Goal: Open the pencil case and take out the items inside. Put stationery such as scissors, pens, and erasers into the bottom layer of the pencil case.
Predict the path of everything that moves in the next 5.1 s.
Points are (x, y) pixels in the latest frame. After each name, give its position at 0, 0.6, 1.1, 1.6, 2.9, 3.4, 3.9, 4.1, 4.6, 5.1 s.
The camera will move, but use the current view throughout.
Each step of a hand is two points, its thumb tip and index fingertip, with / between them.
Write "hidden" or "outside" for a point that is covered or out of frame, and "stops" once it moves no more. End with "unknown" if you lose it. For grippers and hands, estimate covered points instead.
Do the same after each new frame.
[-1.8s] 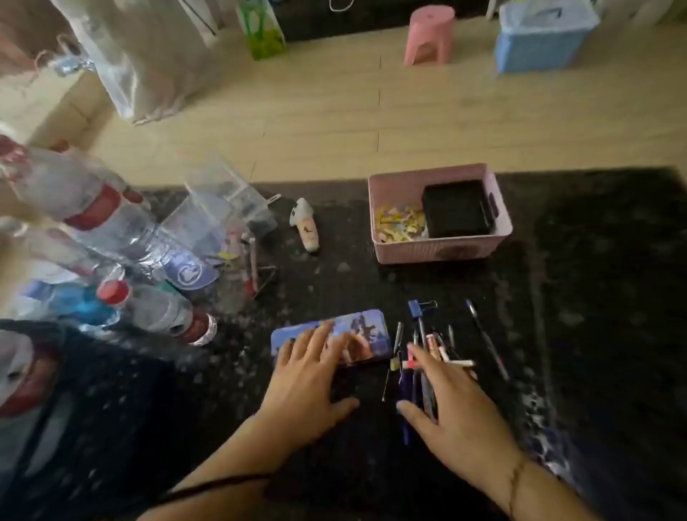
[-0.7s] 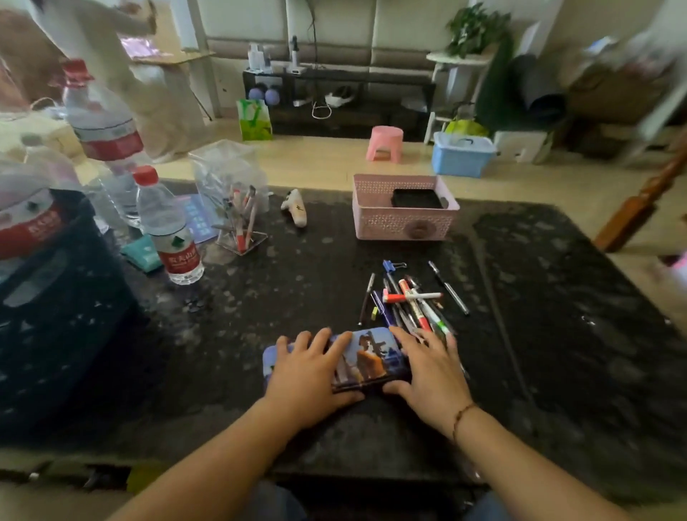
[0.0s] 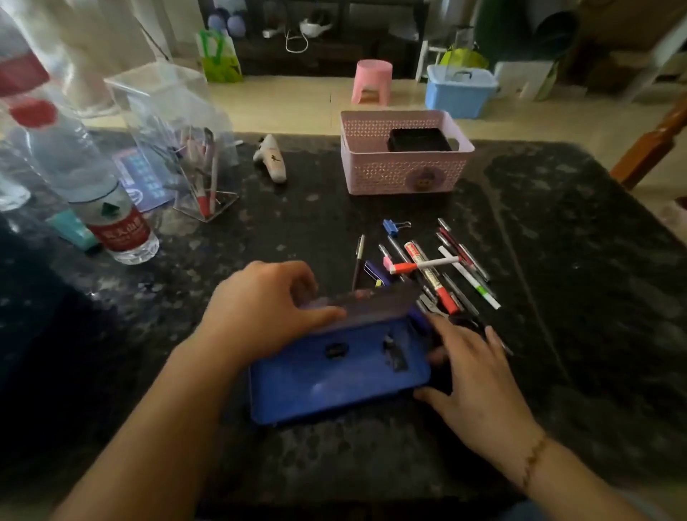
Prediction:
lavender tin pencil case: (338, 344) (325, 333) (319, 375) (318, 392) (295, 373) (302, 366) (296, 361) (297, 353) (286, 358) (284, 361)
blue inner tray: (339, 371) (314, 377) (307, 423) (312, 418) (442, 308) stops
black-handled scissors: (455, 319) (455, 319) (455, 319) (455, 319) (450, 342) (311, 394) (259, 400) (256, 398) (257, 407) (257, 407)
thin white marker with red cap: (424, 264) (424, 264) (424, 264) (424, 264) (424, 264) (424, 264) (424, 264) (424, 264) (424, 264) (409, 267)
left hand: (338, 309)/(314, 289) (273, 295)/(293, 277) (293, 330)/(299, 326) (285, 345)/(296, 336) (253, 303)/(243, 311) (257, 300)/(253, 305) (251, 299)/(250, 300) (252, 296)/(253, 296) (253, 292)/(255, 295) (256, 285)/(243, 308)
right hand: (409, 384)/(420, 306) (330, 419)/(303, 323) (332, 410)/(314, 370) (338, 460)/(322, 420) (437, 349)/(457, 357) (305, 407)/(305, 425) (269, 392)/(271, 392) (248, 439)/(252, 401) (295, 384)/(294, 353) (415, 261)/(408, 251)

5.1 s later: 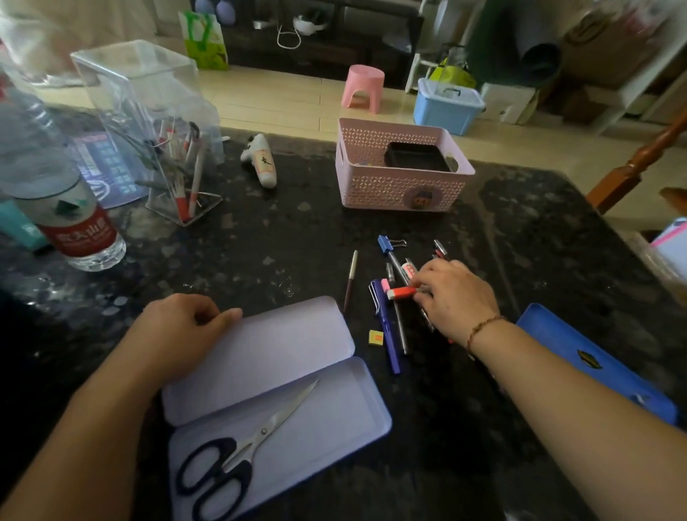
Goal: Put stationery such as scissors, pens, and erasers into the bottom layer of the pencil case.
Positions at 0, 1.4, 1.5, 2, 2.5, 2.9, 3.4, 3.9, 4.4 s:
lavender tin pencil case: (268, 395) (275, 396) (278, 397) (279, 391) (280, 391) (273, 399) (280, 394) (282, 393) (274, 396)
thin white marker with red cap: (406, 292) (295, 475) stops
blue fountain pen: (385, 327) (385, 327) (385, 324) (306, 443) (309, 448) (285, 457) (306, 448) stops
brown pen with silver cap: (350, 280) (350, 280) (350, 280) (350, 280) (350, 280) (350, 280) (359, 307) (319, 369) (302, 439)
left hand: (242, 307)/(224, 332) (237, 318)/(242, 321) (238, 320)/(243, 323) (221, 325)/(242, 320) (223, 324)/(243, 320) (227, 325)/(243, 323) (232, 321)/(245, 313) stops
right hand: (413, 287)/(405, 275) (383, 322)/(395, 331) (379, 334)/(397, 346) (354, 442)/(359, 425) (353, 445)/(360, 429) (307, 449)/(290, 433) (351, 282)/(362, 273) (348, 371)/(335, 359) (331, 436)/(315, 432)

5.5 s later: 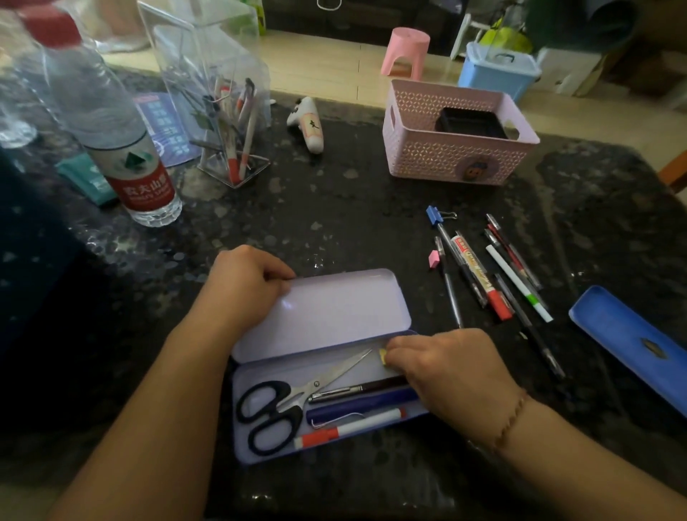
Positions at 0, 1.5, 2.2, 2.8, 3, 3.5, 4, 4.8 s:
lavender tin pencil case: (326, 357) (328, 355) (326, 356) (332, 353) (331, 352) (327, 352) (328, 350) (298, 320)
small pink eraser: (434, 259) hidden (404, 350) stops
blue binder clip: (436, 215) (436, 215) (436, 215) (414, 272) (405, 296) (377, 370) (395, 377) (358, 313)
left hand: (285, 280)/(294, 273) (287, 278)/(297, 271) (288, 277)/(298, 271) (289, 274)/(298, 269) (288, 275)/(300, 268) (290, 274)/(297, 267) (292, 271)/(300, 264) (275, 237)/(280, 234)
right hand: (399, 390)/(390, 371) (406, 370)/(406, 360) (393, 366)/(411, 355) (412, 208)/(429, 199) (421, 206)/(423, 203) (391, 360)/(376, 353) (399, 367)/(397, 357) (384, 364)/(391, 327)

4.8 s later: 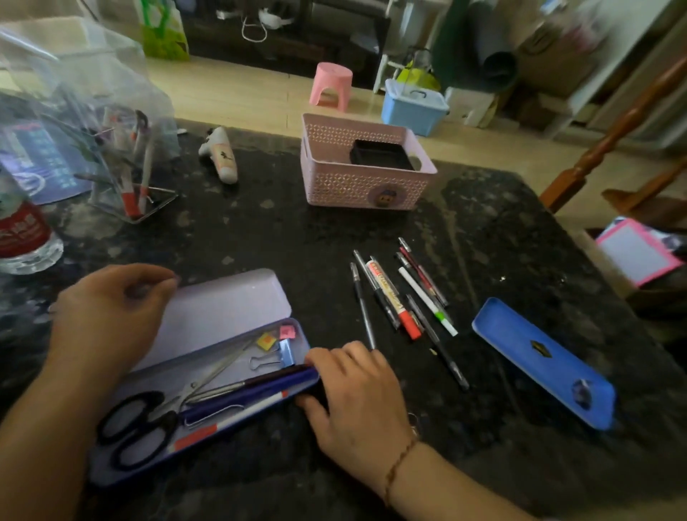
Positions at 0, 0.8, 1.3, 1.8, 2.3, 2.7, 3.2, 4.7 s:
lavender tin pencil case: (199, 367) (206, 357) (212, 355) (206, 353) (208, 351) (209, 351) (210, 351) (226, 315)
thick red marker: (393, 299) (387, 284) (268, 322) (171, 365) (182, 358) (189, 357) (198, 352) (202, 306)
left hand: (172, 278)/(177, 275) (180, 351)/(178, 330) (159, 375)/(172, 340) (154, 363)/(154, 347) (168, 376)/(163, 355) (169, 367)/(163, 355) (197, 358)/(181, 349) (146, 279)/(112, 268)
right hand: (296, 403)/(302, 362) (400, 324)/(403, 320) (316, 309)/(301, 307) (225, 350)/(210, 338) (188, 392)/(201, 375) (190, 394)/(201, 371) (187, 393)/(201, 363) (268, 366)/(294, 313)

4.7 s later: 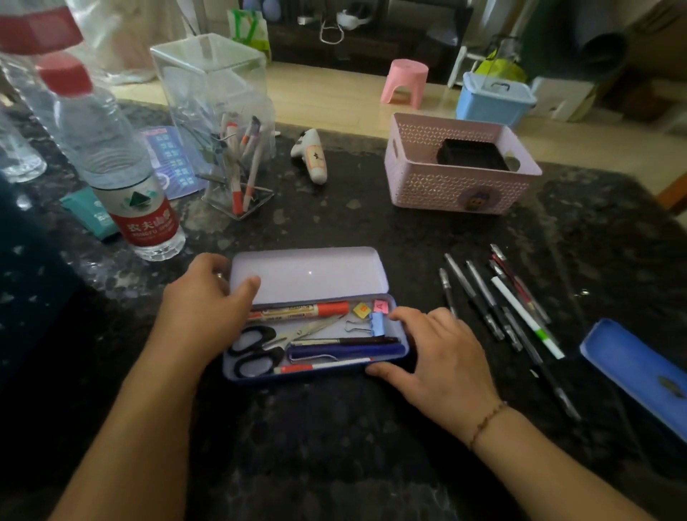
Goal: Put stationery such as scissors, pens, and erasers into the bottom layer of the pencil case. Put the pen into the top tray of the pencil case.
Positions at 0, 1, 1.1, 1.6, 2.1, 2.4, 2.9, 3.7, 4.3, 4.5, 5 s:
lavender tin pencil case: (313, 312) (292, 297) stops
blue inner tray: (642, 374) (642, 374) (658, 401) (627, 457) (550, 466) (516, 454) (487, 449) (491, 445) (493, 438) (494, 438) (486, 438)
black gel pen: (542, 365) outside outside outside (619, 451) (588, 435) (536, 411) (547, 412) (560, 417) stops
black gel pen: (494, 304) (494, 304) (494, 304) (494, 304) (494, 304) (494, 304) (494, 304) (494, 304) (546, 318) (659, 382) (580, 420)
left hand: (256, 273)/(226, 261) (602, 414)/(608, 394) (651, 410)/(654, 393) (658, 482)/(650, 491) (552, 460)/(545, 430) (520, 430)/(502, 408) (477, 421)/(475, 396) (476, 413)/(469, 389) (472, 406)/(461, 389) (476, 403)/(465, 390) (439, 392)/(453, 383)
right hand: (364, 369)/(387, 317) outside outside outside (616, 460)/(619, 448) (564, 445)/(568, 434) (531, 413)/(530, 406) (532, 384)/(539, 380) (589, 353)/(586, 354) outside (578, 415)/(573, 396)

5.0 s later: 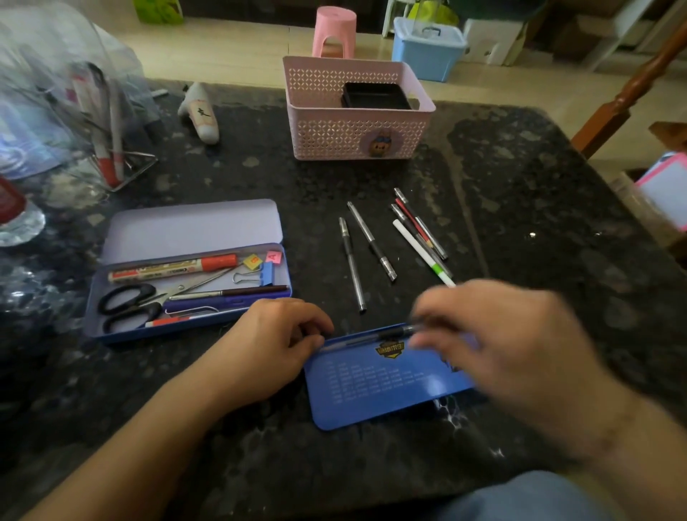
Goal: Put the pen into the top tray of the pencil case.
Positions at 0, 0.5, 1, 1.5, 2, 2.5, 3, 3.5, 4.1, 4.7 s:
black gel pen: (392, 333) (367, 380) (361, 353) (371, 347) (362, 350) stops
black gel pen: (372, 242) (372, 242) (372, 242) (390, 232) (384, 347) (410, 346) (384, 360) (366, 352) stops
black gel pen: (352, 264) (352, 264) (352, 264) (352, 264) (352, 264) (352, 264) (352, 264) (352, 264) (389, 359) (371, 373)
left hand: (324, 336)/(339, 325) (328, 343)/(340, 335) (352, 369)/(355, 333) (358, 367)/(359, 329) (341, 363)/(356, 340) (347, 382)/(356, 355) (348, 368)/(344, 359) (359, 380)/(354, 353) (332, 363)/(348, 344) (363, 393)/(372, 351)
right hand: (410, 332)/(413, 315) (384, 362)/(390, 356) (374, 315)/(386, 319) (411, 239)/(415, 248) (442, 347)/(437, 340) (473, 344)/(465, 335) (440, 353)/(443, 350) (394, 300)/(403, 297) (443, 354)/(443, 350) (393, 369)/(397, 364)

